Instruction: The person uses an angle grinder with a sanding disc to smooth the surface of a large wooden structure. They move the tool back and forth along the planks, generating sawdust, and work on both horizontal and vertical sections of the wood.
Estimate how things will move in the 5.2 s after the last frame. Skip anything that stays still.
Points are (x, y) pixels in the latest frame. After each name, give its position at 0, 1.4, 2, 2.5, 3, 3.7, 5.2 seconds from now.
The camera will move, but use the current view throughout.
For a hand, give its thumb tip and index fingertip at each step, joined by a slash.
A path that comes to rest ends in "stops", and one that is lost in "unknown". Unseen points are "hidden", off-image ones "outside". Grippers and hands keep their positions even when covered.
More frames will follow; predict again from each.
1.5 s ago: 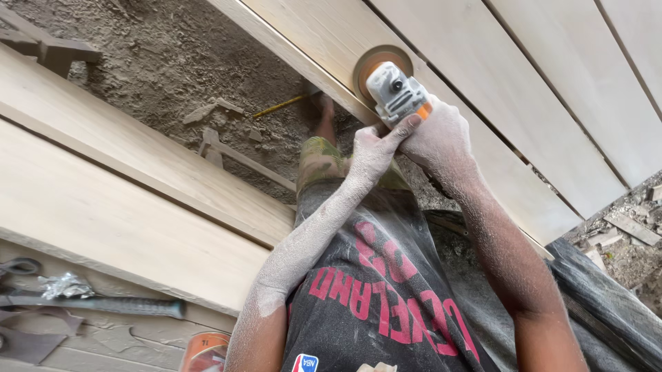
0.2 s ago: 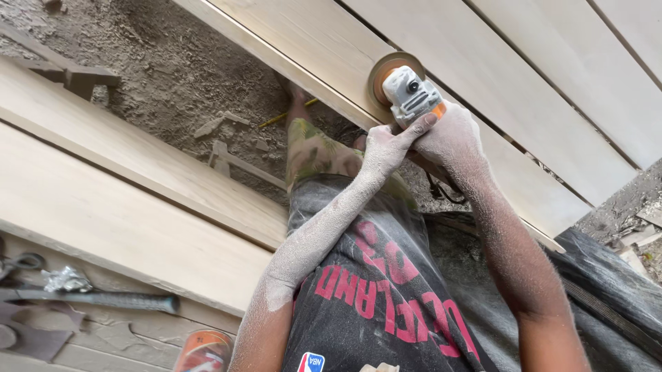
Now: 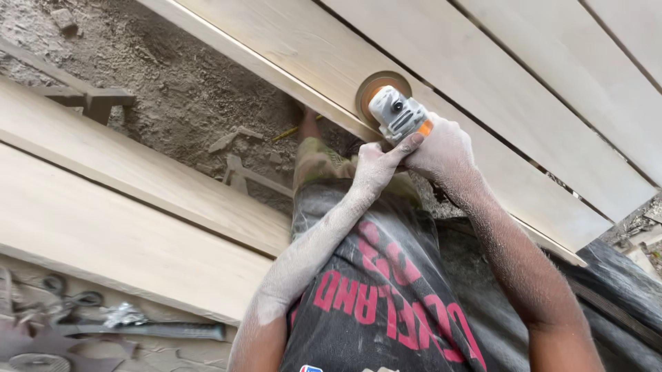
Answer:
orange and gray angle grinder: (400, 117) (441, 125) (349, 44) (338, 45) (455, 118) (321, 15) (418, 103)
left hand: (416, 139)/(409, 149) (455, 153)/(432, 168) (360, 74)/(360, 99) (347, 71)/(350, 89) (464, 150)/(438, 164) (327, 38)/(332, 67) (427, 131)/(412, 141)
right hand: (389, 150)/(408, 118) (421, 163)/(446, 151) (348, 87)/(368, 88) (336, 83)/(356, 84) (432, 145)/(453, 144) (318, 56)/(346, 54) (402, 131)/(422, 125)

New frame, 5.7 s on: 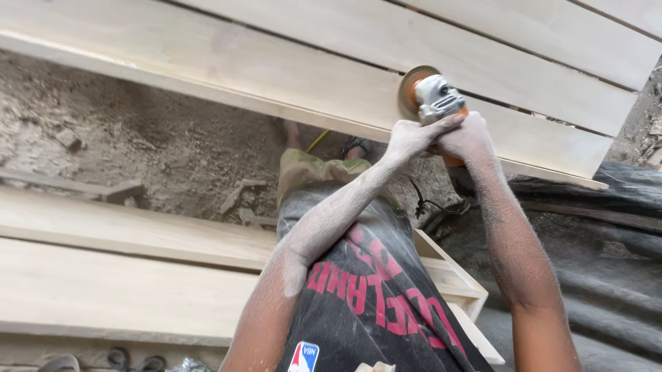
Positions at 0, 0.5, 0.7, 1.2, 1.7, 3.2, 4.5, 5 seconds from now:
orange and gray angle grinder: (441, 101) (439, 92) (432, 94) (433, 86) (452, 92) (300, 55) (286, 54) outside
left hand: (456, 121)/(436, 139) (451, 114)/(436, 133) (443, 116)/(429, 135) (446, 106)/(430, 123) (469, 111)/(445, 126) (317, 72)/(327, 101) (300, 74)/(313, 97) outside/(120, 15)
right hand: (432, 128)/(443, 127) (431, 122)/(446, 121) (422, 126)/(438, 124) (425, 115)/(440, 112) (445, 121)/(454, 120) (301, 91)/(316, 76) (291, 89)/(306, 79) (58, 10)/outside

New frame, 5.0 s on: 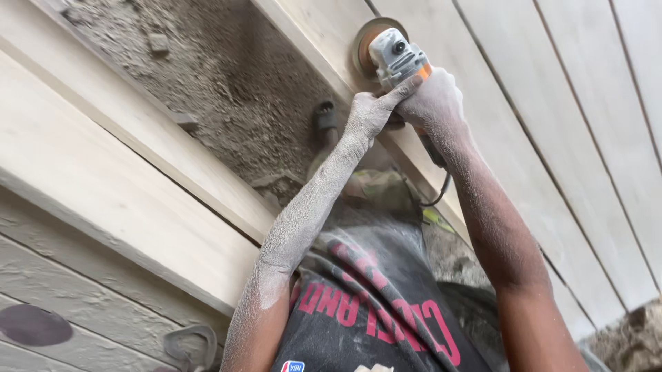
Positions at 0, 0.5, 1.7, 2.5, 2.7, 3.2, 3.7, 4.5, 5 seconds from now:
orange and gray angle grinder: (400, 60) (393, 16) (439, 106) (410, 88) (447, 139) (481, 189) (386, 52) (400, 58) (448, 127)
left hand: (412, 83)/(402, 97) (402, 39)/(386, 52) (443, 132)/(420, 145) (413, 113)/(389, 128) (448, 162)/(421, 172) (487, 212)/(451, 218) (393, 70)/(372, 92) (407, 79)/(387, 106) (453, 149)/(431, 163)
right hand: (387, 88)/(407, 88) (380, 53)/(406, 52) (417, 129)/(431, 136) (392, 112)/(406, 121) (426, 157)/(435, 166) (457, 203)/(462, 211) (369, 79)/(388, 89) (384, 79)/(402, 94) (423, 147)/(441, 157)

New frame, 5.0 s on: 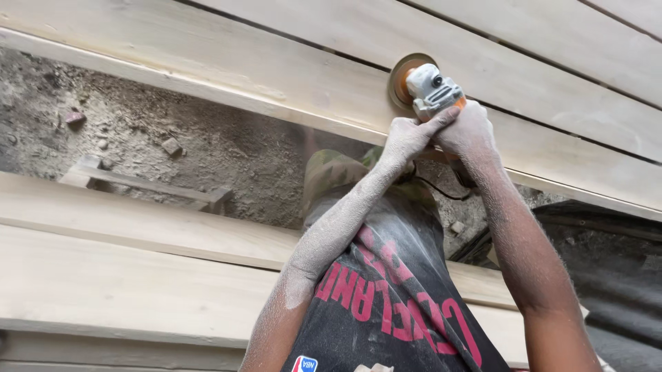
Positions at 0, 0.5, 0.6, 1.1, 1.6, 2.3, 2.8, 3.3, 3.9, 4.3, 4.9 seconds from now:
orange and gray angle grinder: (435, 93) (513, 124) (529, 124) (487, 119) (495, 135) (463, 133) (388, 112) (356, 98) (486, 141) (440, 128) (425, 121)
left hand: (450, 114)/(438, 133) (533, 144)/(506, 163) (548, 147)/(522, 162) (503, 140)/(475, 159) (519, 156)/(502, 173) (485, 155)/(475, 164) (409, 134)/(407, 148) (374, 120)/(377, 131) (510, 164)/(498, 172) (459, 152)/(449, 161) (446, 143)/(438, 152)
right hand: (422, 123)/(445, 120) (500, 147)/(519, 145) (514, 154)/(529, 153) (473, 148)/(490, 142) (490, 160)/(503, 146) (462, 162)/(475, 134) (389, 144)/(402, 113) (357, 136)/(377, 110) (484, 169)/(497, 146) (436, 158)/(454, 131) (428, 149)/(444, 127)

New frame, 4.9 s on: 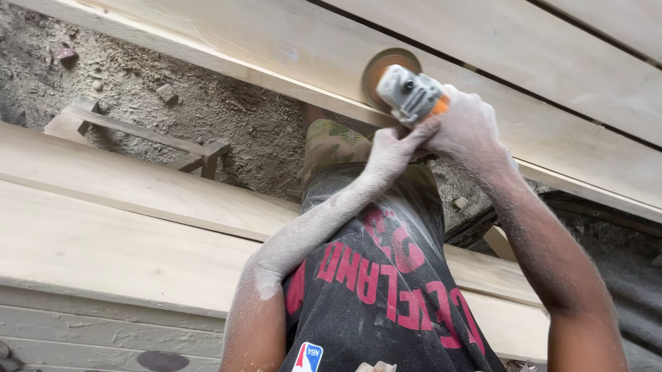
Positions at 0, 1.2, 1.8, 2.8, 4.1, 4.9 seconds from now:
orange and gray angle grinder: (412, 97) (445, 114) (448, 111) (448, 93) (422, 93) (601, 149)
left hand: (429, 128)/(425, 135) (461, 144)/(455, 144) (463, 142)/(453, 150) (465, 124)/(454, 131) (440, 124)/(430, 130) (624, 183)/(575, 193)
right hand: (411, 132)/(434, 106) (433, 144)/(454, 123) (434, 142)/(456, 129) (431, 126)/(455, 114) (421, 130)/(441, 112) (577, 180)/(597, 171)

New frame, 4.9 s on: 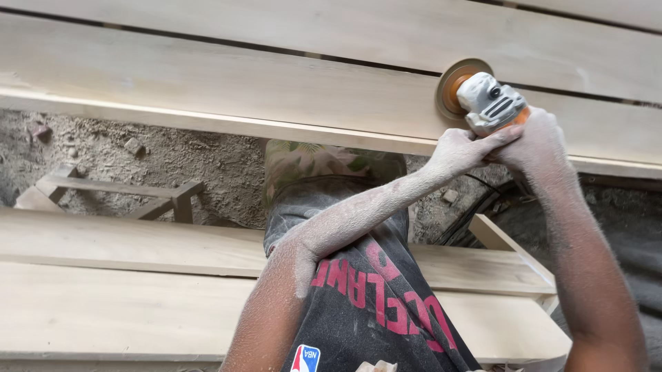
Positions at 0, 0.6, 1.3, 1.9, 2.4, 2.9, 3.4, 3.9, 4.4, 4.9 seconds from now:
orange and gray angle grinder: (492, 105) (482, 129) (368, 108) (245, 89) (145, 76) (122, 54) (167, 92) (70, 76) (108, 83) (122, 86)
left hand: (513, 136)/(486, 159) (509, 156)/(497, 168) (390, 133)/(396, 140) (269, 112)/(288, 113) (160, 97)/(190, 97) (126, 101)/(170, 114) (165, 126)/(178, 137) (58, 113)/(84, 136) (96, 123)/(111, 147) (77, 153)/(122, 147)
right hand: (480, 144)/(502, 130) (485, 161)/(501, 127) (375, 142)/(388, 104) (249, 124)/(258, 82) (152, 114)/(154, 64) (113, 97)/(138, 76) (148, 122)/(188, 98) (36, 106)/(94, 99) (84, 118)/(132, 113) (93, 112)/(137, 93)

